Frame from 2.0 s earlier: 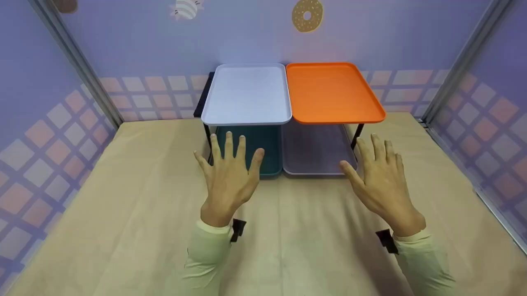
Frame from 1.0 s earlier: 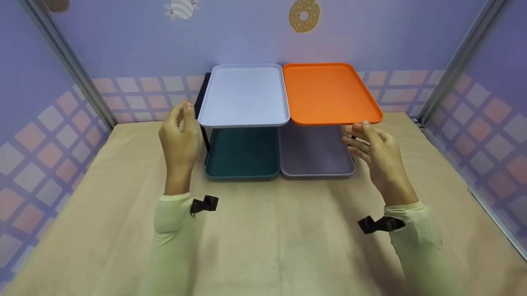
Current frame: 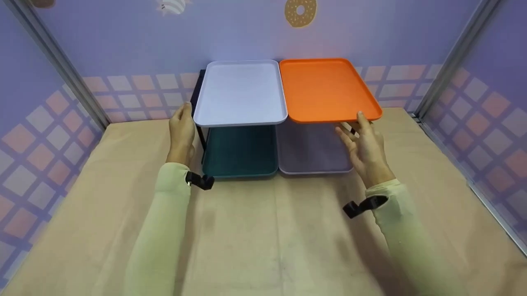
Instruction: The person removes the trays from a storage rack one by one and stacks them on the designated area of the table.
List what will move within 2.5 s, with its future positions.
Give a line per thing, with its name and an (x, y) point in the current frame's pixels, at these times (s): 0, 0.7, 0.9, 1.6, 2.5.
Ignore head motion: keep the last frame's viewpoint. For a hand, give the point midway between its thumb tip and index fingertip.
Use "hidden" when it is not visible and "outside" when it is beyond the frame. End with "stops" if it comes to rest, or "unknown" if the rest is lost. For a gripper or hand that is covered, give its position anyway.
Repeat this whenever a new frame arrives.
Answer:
right hand: (354, 107) (353, 107) (354, 107) (366, 105) (376, 109)

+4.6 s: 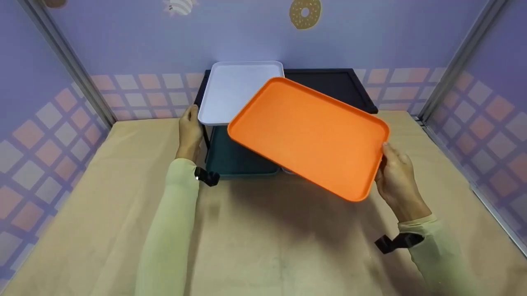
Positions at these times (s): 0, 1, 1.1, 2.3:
orange tray: hidden (302, 165) (302, 166) (301, 196)

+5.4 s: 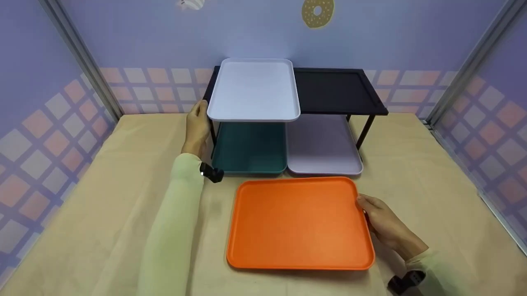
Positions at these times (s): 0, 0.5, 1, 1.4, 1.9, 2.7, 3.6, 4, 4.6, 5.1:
pale blue-white tray: (255, 89) (255, 89) (255, 89) (255, 89) (255, 89) (255, 89) (255, 89) (255, 89) (264, 92) (272, 95)
right hand: (348, 194) (346, 198) (346, 199) (347, 198) (347, 199) (334, 163) (289, 117) (277, 113) (283, 113) (299, 112)

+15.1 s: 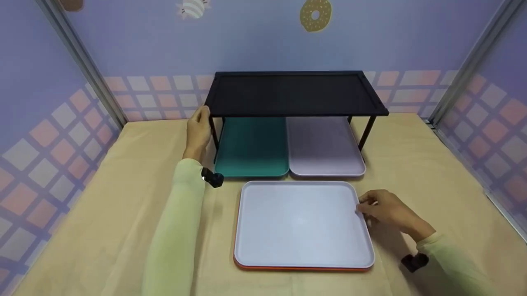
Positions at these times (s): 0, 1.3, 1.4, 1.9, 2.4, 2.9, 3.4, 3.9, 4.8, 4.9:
lilac tray: (324, 145) (325, 137) (325, 135) (326, 135) (329, 138) (332, 141) (336, 146) (345, 155) (350, 160) (349, 160)
right hand: (352, 202) (347, 159) (347, 154) (350, 144) (355, 148) (360, 151) (370, 156) (387, 162) (398, 166) (398, 165)

